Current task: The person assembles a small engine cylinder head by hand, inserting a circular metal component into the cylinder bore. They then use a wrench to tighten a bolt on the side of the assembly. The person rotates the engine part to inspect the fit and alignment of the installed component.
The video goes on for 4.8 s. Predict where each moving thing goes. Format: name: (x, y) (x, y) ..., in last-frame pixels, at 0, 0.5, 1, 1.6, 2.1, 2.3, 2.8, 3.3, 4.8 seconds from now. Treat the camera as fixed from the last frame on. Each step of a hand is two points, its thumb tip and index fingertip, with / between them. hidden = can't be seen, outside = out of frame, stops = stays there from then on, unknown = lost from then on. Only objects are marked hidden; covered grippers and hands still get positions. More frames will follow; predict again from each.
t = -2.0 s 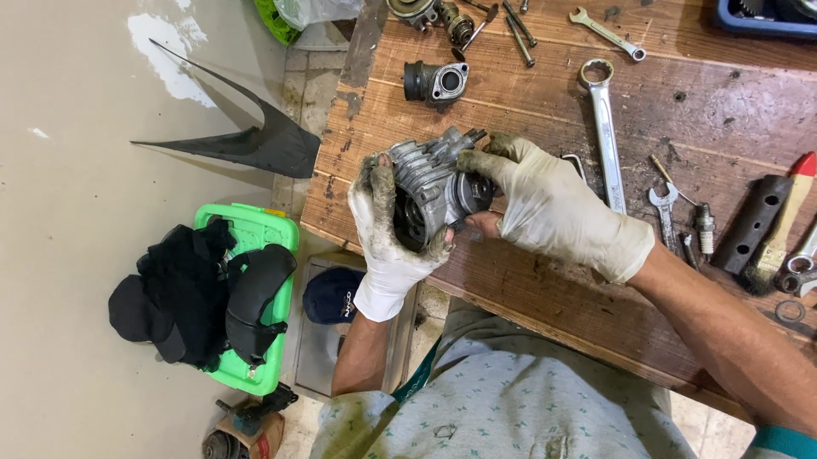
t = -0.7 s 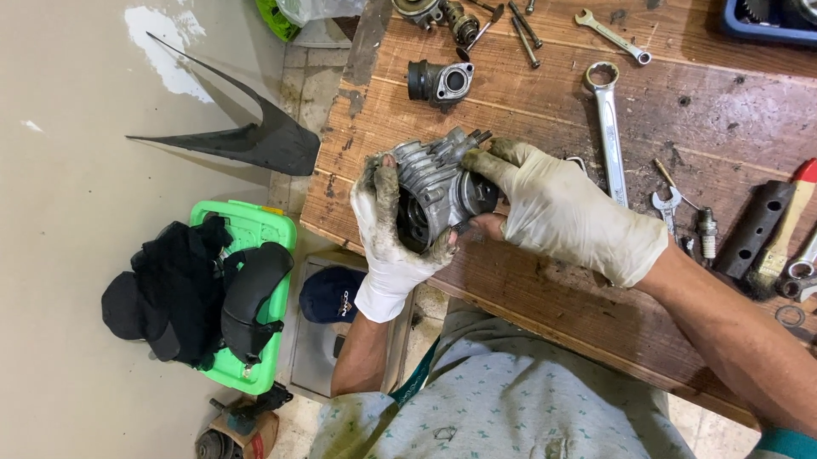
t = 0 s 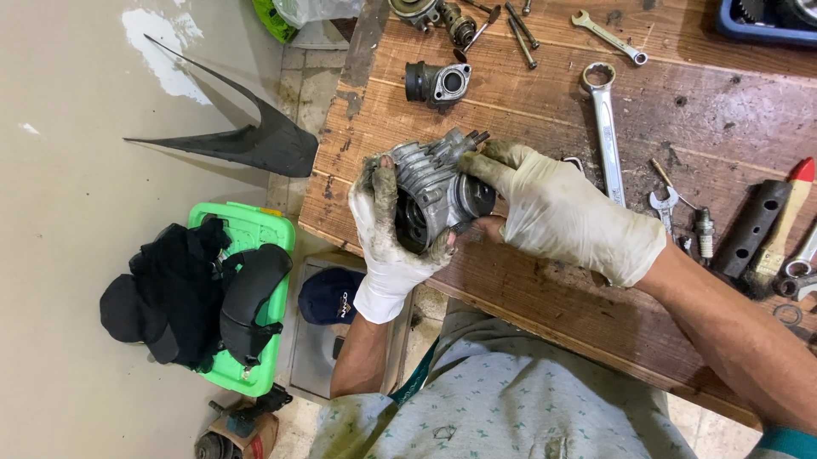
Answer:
finned metal cylinder head: (434, 189) (432, 188) (432, 187) (432, 188) (432, 188) (433, 189) (433, 189) (435, 189) (420, 198)
round metal cap with hex head: (474, 194) (474, 191) (474, 193) (475, 192) (475, 191) (475, 196) (474, 196) (477, 193) (458, 205)
left hand: (456, 235)/(387, 163) (455, 236)/(385, 161) (456, 236)/(385, 171) (456, 237)/(385, 169) (456, 235)/(385, 170) (456, 236)/(385, 168) (456, 237)/(386, 172) (457, 238)/(387, 169) (447, 245)/(366, 176)
right hand: (463, 224)/(452, 156) (462, 218)/(461, 145) (479, 227)/(457, 159) (472, 248)/(467, 150) (470, 224)/(471, 158) (477, 232)/(457, 162) (476, 233)/(457, 163) (473, 226)/(474, 155) (463, 234)/(443, 172)

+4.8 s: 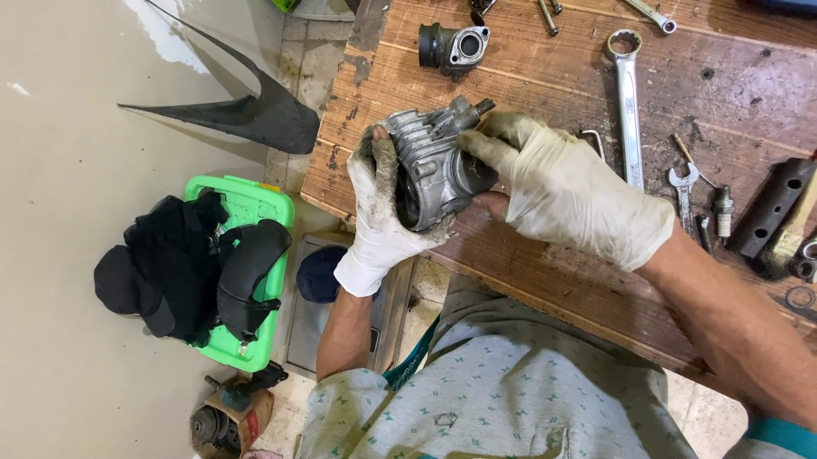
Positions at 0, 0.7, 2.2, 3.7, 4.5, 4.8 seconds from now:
right hand: (478, 202)/(461, 135) (478, 205)/(466, 129) (461, 199)/(469, 123) (462, 199)/(465, 126) (467, 200)/(470, 123) (633, 140)/(659, 141)

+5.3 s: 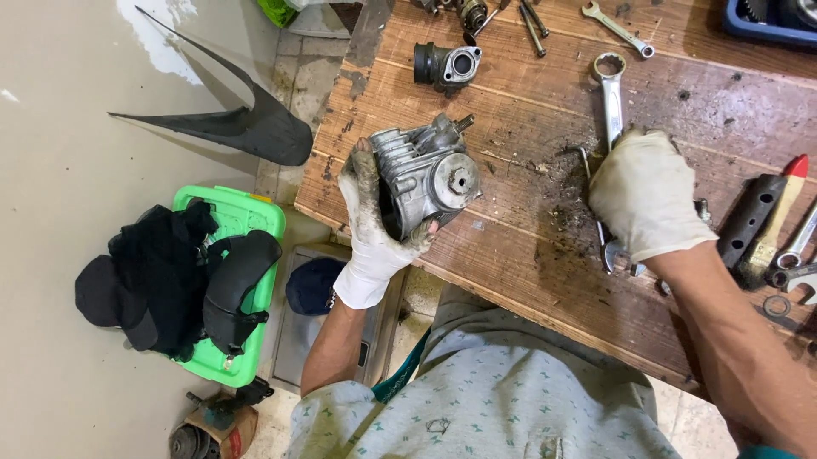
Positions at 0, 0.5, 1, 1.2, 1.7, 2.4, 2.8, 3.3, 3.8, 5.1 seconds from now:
finned metal cylinder head: (421, 175) (417, 175) (403, 179) (400, 180) (401, 178) (407, 176) (416, 175) (445, 168) (463, 166) (505, 177)
round metal cap with hex head: (457, 180) (452, 182) (433, 186) (436, 187) (438, 186) (444, 181) (451, 176) (486, 168) (506, 166) hidden
large silver combination wrench: (618, 163) (626, 175) (547, 227) (541, 224) (527, 247) (508, 273) (593, 239) (712, 168) (712, 170) (714, 175)
left hand: (438, 225)/(360, 151) (433, 227)/(357, 152) (418, 226)/(343, 160) (416, 231)/(342, 160) (417, 226)/(343, 161) (429, 224)/(351, 163) (439, 220)/(356, 162) (473, 213)/(397, 137) (493, 210)/(421, 127) (525, 223)/(499, 145)
right hand: (623, 172)/(632, 161) (624, 176)/(646, 193) (541, 238)/(517, 207) (528, 239)/(512, 223) (508, 254)/(507, 263) (493, 269)/(487, 268) (575, 250)/(563, 230) (699, 167)/(731, 125) (701, 177)/(725, 157) (528, 204)/(548, 147)

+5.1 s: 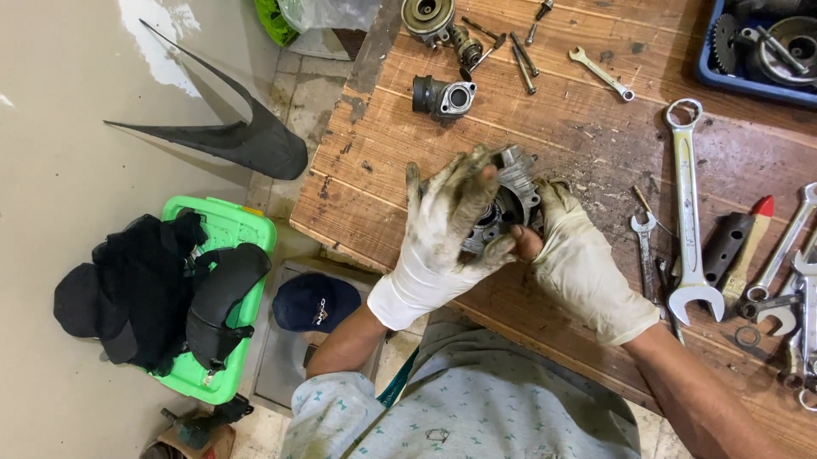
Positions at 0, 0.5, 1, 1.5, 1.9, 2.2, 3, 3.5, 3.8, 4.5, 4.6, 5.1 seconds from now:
finned metal cylinder head: (495, 204) (480, 199) stops
left hand: (514, 248)/(491, 175) (437, 209)/(413, 155) (447, 208)/(429, 164) (442, 206)/(429, 164) (437, 219)/(430, 175) (430, 223)/(423, 182) (441, 210)/(424, 169) (437, 221)/(416, 175) (434, 189)/(430, 168) (438, 247)/(416, 186) (439, 254)/(415, 187) (436, 227)/(417, 177)

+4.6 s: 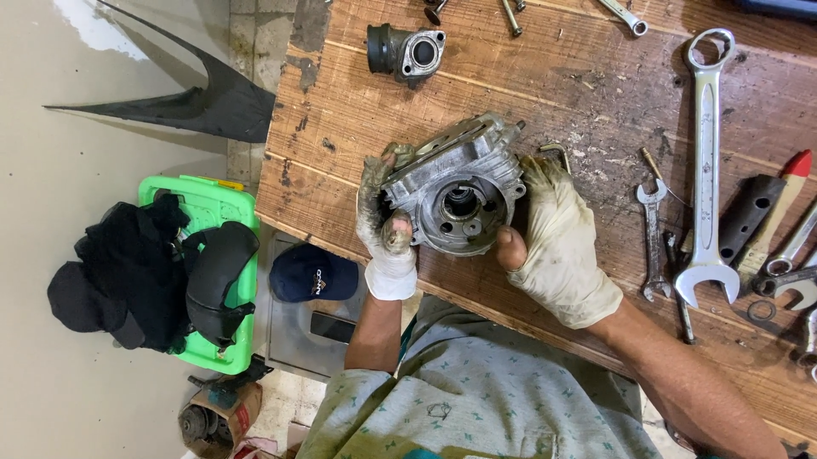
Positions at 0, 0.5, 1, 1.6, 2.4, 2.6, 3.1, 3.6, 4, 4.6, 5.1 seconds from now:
finned metal cylinder head: (456, 186) (455, 185) (454, 186) (454, 185) (464, 184) (463, 185) (464, 187) (466, 191) (469, 194) (470, 193) (474, 190)
left hand: (417, 250)/(385, 169) (408, 227)/(384, 163) (401, 201)/(387, 156) (407, 211)/(380, 154) (474, 188)/(457, 126) (473, 185)/(455, 125) (477, 200)/(479, 154) (480, 212)/(495, 178) (491, 191)/(515, 155) (490, 202)/(524, 158) (477, 186)/(491, 176)

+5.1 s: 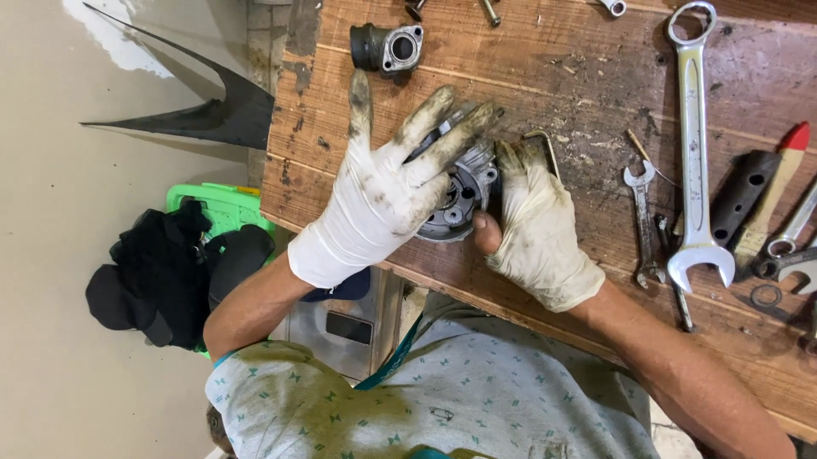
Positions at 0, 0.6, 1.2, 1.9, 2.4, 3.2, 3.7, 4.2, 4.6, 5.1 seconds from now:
finned metal cylinder head: (447, 173) (446, 168) (445, 169) (446, 170) (447, 169) (447, 168) (447, 169) (445, 171) (430, 161) (433, 152)
left hand: (444, 168)/(461, 159) (442, 175)/(441, 172) (438, 185)/(439, 163) (450, 174)/(438, 168) (438, 174)/(438, 171) (451, 177)/(439, 168) (447, 177)/(440, 171) (403, 183)/(394, 138) (378, 186)/(378, 125) (394, 174)/(395, 115)

